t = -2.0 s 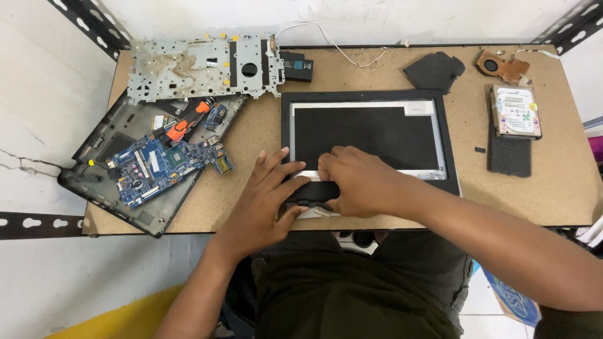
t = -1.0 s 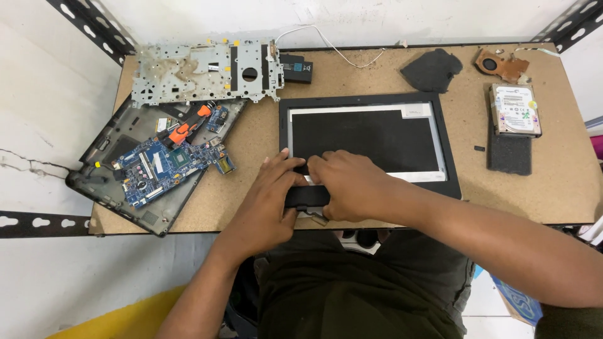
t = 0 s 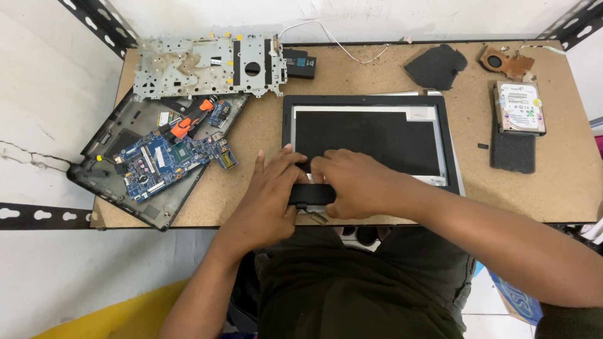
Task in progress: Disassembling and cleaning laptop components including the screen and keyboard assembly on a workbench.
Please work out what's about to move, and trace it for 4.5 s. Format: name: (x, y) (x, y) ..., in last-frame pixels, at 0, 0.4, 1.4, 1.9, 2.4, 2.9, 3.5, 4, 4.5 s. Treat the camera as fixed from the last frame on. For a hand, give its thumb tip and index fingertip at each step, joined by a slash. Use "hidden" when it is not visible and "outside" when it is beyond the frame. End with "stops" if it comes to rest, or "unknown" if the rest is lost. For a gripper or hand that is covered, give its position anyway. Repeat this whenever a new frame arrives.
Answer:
laptop screen assembly with black bezel: (369, 150) (373, 152) (361, 149) (347, 113) (359, 88) (369, 98) (382, 118) (385, 133) (385, 131)
left hand: (291, 210)/(305, 188) (300, 216)/(314, 189) (295, 150)/(280, 121) (280, 137)/(266, 113) (287, 129)/(269, 112) (286, 155)/(278, 155) (292, 134)/(296, 132) (302, 141)/(296, 130) (303, 140)/(296, 129)
right hand: (329, 211)/(323, 181) (350, 218)/(347, 191) (356, 217)/(342, 193) (379, 182)/(374, 158) (411, 112)/(436, 108) (409, 107)/(420, 101) (412, 109)/(428, 95) (423, 107)/(436, 99) (421, 106)/(434, 99)

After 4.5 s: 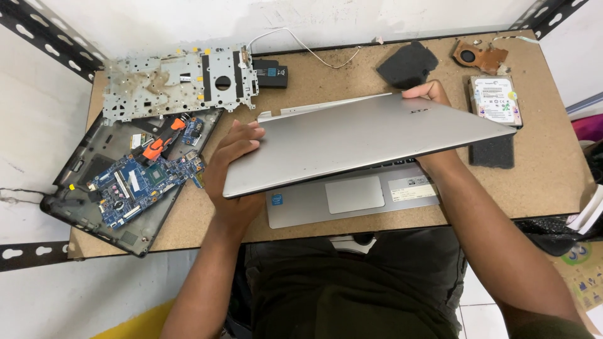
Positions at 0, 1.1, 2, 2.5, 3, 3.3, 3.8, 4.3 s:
laptop screen assembly with black bezel: (358, 138) (315, 116) (337, 155) (337, 154) (337, 157) stops
left hand: (266, 159)/(260, 148) (228, 130)/(196, 98) (252, 166)/(246, 150) (307, 166)/(300, 126) (405, 209)/(400, 175) (400, 203)/(404, 175) (394, 205)/(406, 175) (395, 207)/(401, 175)
right hand: (397, 107)/(410, 99) (410, 128)/(418, 96) (416, 162)/(417, 126) (421, 156)/(418, 127) (411, 158)/(415, 115) (410, 158)/(413, 121) (407, 157)/(408, 127) (405, 149)/(408, 127)

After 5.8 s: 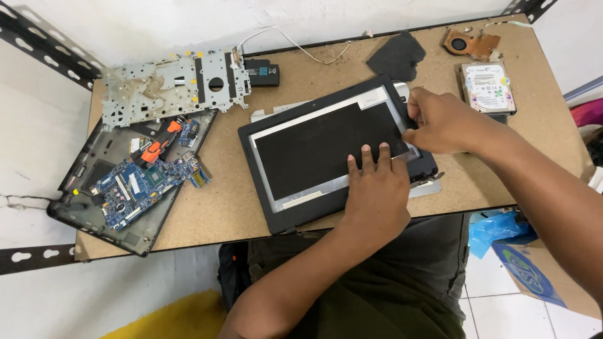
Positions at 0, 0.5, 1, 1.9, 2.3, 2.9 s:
left hand: (390, 194)/(394, 163) (390, 197)/(396, 163) (392, 195)/(398, 162) (400, 186)/(402, 161) (399, 187)/(406, 159) (399, 191)/(402, 163)
right hand: (409, 135)/(414, 124) (411, 142)/(418, 134) (411, 150)/(437, 149) (416, 146)/(450, 160) (417, 150)/(439, 163) (418, 132)/(424, 126)

